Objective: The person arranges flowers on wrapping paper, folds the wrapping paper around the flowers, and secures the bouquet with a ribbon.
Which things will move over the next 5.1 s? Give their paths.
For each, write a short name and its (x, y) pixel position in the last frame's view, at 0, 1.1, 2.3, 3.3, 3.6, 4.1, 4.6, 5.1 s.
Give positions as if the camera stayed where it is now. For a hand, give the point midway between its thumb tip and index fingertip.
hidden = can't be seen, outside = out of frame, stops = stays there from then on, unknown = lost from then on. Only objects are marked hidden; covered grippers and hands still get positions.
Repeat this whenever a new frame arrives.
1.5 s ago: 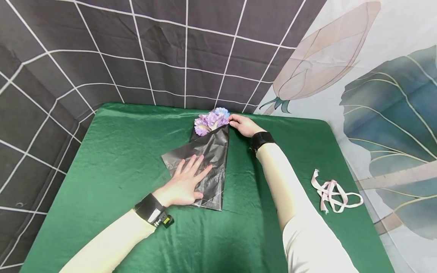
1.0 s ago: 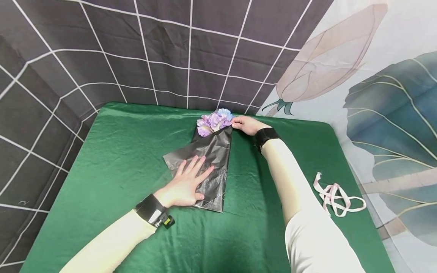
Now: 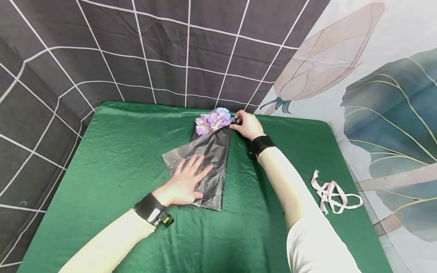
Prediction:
flower bouquet in black wrapping paper: (210, 156) (210, 156) (210, 157) (206, 155) (207, 156) (207, 154) (213, 152) (237, 155)
right hand: (235, 123) (226, 130) (232, 159) (218, 174) (210, 179) (212, 176) (221, 174) (250, 174)

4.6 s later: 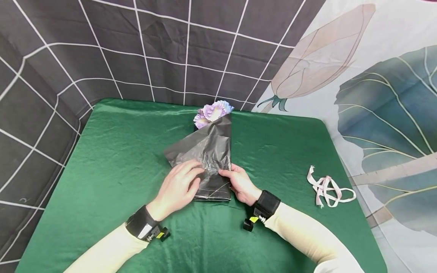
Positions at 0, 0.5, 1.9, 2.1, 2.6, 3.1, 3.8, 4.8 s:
flower bouquet in black wrapping paper: (212, 149) (236, 151) (278, 145) (282, 144) (283, 145) (283, 147) stops
pale pink ribbon: (328, 190) (328, 190) (328, 190) (328, 190) (328, 190) (328, 190) (328, 190) (335, 201)
left hand: (203, 175) (200, 172) (196, 166) (196, 166) (195, 168) (196, 168) stops
right hand: (220, 170) (248, 170) (290, 163) (293, 162) (295, 162) (302, 156) (309, 154) (328, 188)

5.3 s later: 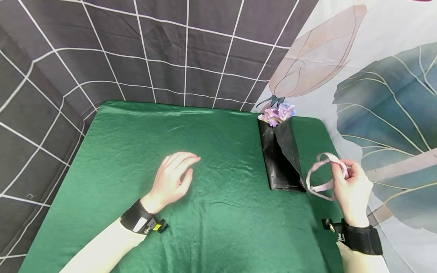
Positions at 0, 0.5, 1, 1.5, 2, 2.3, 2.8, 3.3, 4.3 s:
pale pink ribbon: (326, 171) (235, 190) (220, 182) (208, 184) (195, 178) (198, 179) (202, 176) (213, 192) (214, 187)
left hand: (196, 164) (229, 174) (213, 172) (171, 166) unknown
right hand: (340, 164) (241, 181) (232, 176) (254, 178) (254, 189) (251, 200) (279, 194) (295, 197) (319, 199)

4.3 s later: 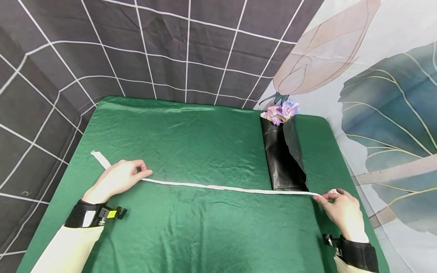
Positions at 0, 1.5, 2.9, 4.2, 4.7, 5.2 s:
flower bouquet in black wrapping paper: (283, 146) (282, 146) (278, 147) (269, 144) (262, 142) (259, 138)
left hand: (149, 174) (142, 161) (145, 163) (201, 151) (253, 161) (243, 151)
right hand: (322, 201) (301, 161) (287, 159) (273, 156) (259, 154) (261, 147)

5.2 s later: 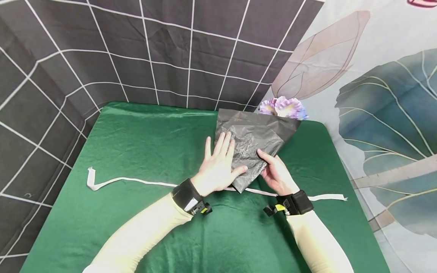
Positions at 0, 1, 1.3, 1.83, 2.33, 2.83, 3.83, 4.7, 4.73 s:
flower bouquet in black wrapping paper: (258, 140) (256, 142) (256, 141) (254, 142) (254, 142) (251, 140) (250, 141) (243, 144) (244, 143)
left hand: (243, 153) (244, 127) (227, 120) (222, 128) (221, 127) (214, 107) (234, 120) (224, 119) (223, 117)
right hand: (261, 150) (251, 153) (253, 153) (253, 153) (253, 154) (251, 152) (245, 154) stops

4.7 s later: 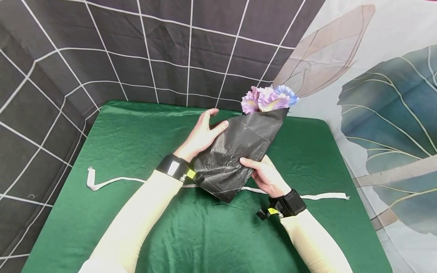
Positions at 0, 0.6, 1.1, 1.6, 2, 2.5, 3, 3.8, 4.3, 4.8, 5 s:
flower bouquet in black wrapping paper: (244, 143) (255, 136) (258, 136) (257, 137) (257, 137) (256, 136) (253, 137) (239, 145) (235, 146) (233, 150) (231, 153)
left hand: (223, 116) (212, 146) (215, 147) (209, 150) (212, 151) (217, 144) (225, 158) (230, 161) (226, 147) (224, 150) (223, 150)
right hand: (244, 156) (253, 149) (259, 145) (256, 146) (257, 145) (254, 146) (253, 145) (244, 151) (241, 154) (240, 157) (238, 159)

